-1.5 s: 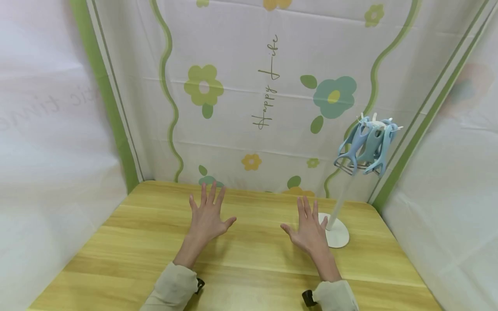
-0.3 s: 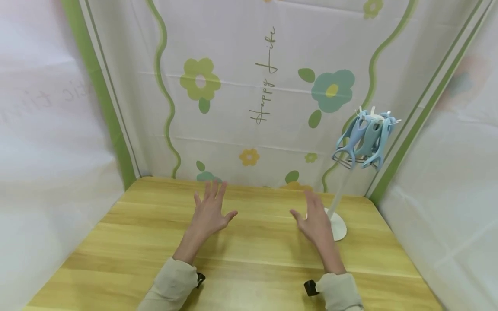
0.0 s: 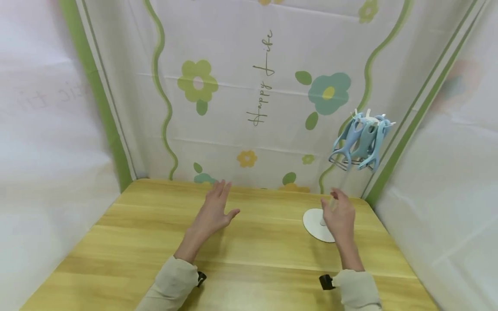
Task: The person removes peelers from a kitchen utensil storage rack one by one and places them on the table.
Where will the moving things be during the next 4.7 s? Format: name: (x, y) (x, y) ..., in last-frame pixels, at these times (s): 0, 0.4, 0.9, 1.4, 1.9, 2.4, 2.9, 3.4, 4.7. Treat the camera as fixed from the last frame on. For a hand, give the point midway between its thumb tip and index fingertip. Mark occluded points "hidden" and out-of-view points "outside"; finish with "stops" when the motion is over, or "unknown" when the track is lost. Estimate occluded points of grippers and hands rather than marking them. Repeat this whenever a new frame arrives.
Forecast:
periwinkle blue peeler: (349, 145) (349, 145) (349, 145) (349, 145) (349, 145) (351, 146) (350, 143) (346, 137) (305, 186)
left hand: (234, 198) (247, 197) (290, 182) (334, 143) (344, 138) (352, 141) (353, 143) (350, 139) (309, 189)
right hand: (330, 195) (349, 175) (343, 175) stops

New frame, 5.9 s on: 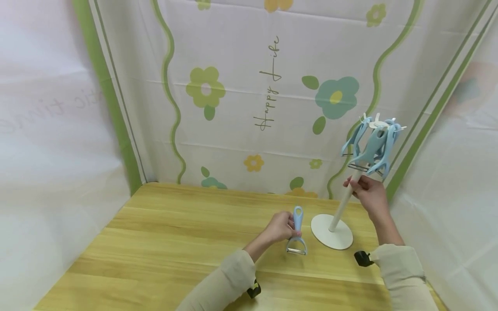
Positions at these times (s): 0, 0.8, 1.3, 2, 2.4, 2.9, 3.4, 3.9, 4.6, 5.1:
periwinkle blue peeler: (297, 232) (295, 243) (294, 245) stops
left hand: (300, 233) (295, 248) (294, 251) (293, 249) (292, 249) (292, 245) (311, 213) (340, 187) (361, 163) (365, 154)

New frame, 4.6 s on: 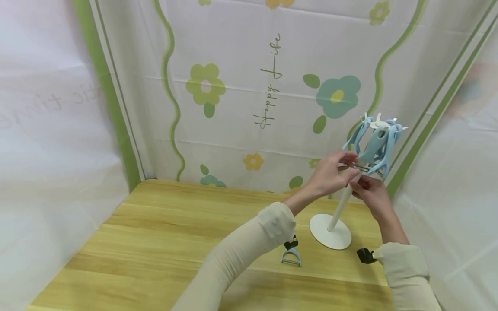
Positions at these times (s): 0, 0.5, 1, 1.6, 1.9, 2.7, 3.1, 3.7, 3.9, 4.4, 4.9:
teal peeler: (372, 150) (372, 150) (369, 152) (370, 148) (361, 155) (328, 176) (312, 192) (299, 206) (295, 208) (287, 214) (278, 225)
left hand: (361, 163) (366, 154) (366, 156) (369, 155) (362, 160) (330, 183) (317, 196) (303, 207) (299, 210) (290, 217) (281, 227)

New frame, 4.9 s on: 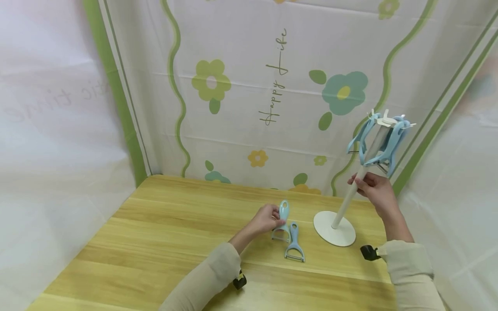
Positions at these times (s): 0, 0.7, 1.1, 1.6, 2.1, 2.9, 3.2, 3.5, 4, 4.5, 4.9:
teal peeler: (282, 221) (276, 234) (277, 237) stops
left hand: (285, 223) (277, 236) (276, 241) (275, 241) (275, 240) (298, 209) (309, 196) (319, 184) (335, 169) (345, 160) (352, 152)

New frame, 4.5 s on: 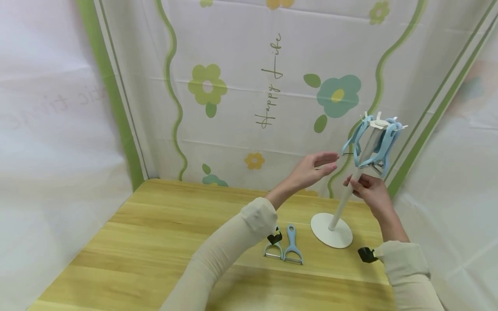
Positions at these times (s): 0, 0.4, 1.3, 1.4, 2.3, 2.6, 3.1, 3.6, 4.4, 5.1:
light blue peeler: (355, 139) (355, 139) (359, 141) (359, 142) (360, 140) (357, 135) (348, 138) (336, 155) (315, 176) (302, 188)
left hand: (340, 162) (347, 154) (360, 139) (360, 138) (364, 139) (361, 135) (351, 138) (339, 157) (318, 179) (305, 190)

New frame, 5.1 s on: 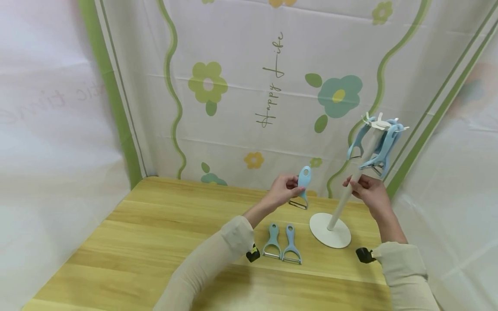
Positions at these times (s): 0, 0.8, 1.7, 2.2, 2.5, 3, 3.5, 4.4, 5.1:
light blue peeler: (302, 187) (281, 200) (259, 220) (255, 232) (255, 236) stops
left hand: (305, 190) (284, 202) (261, 220) (256, 232) (252, 238) (253, 240) (254, 238) (252, 228) (252, 225)

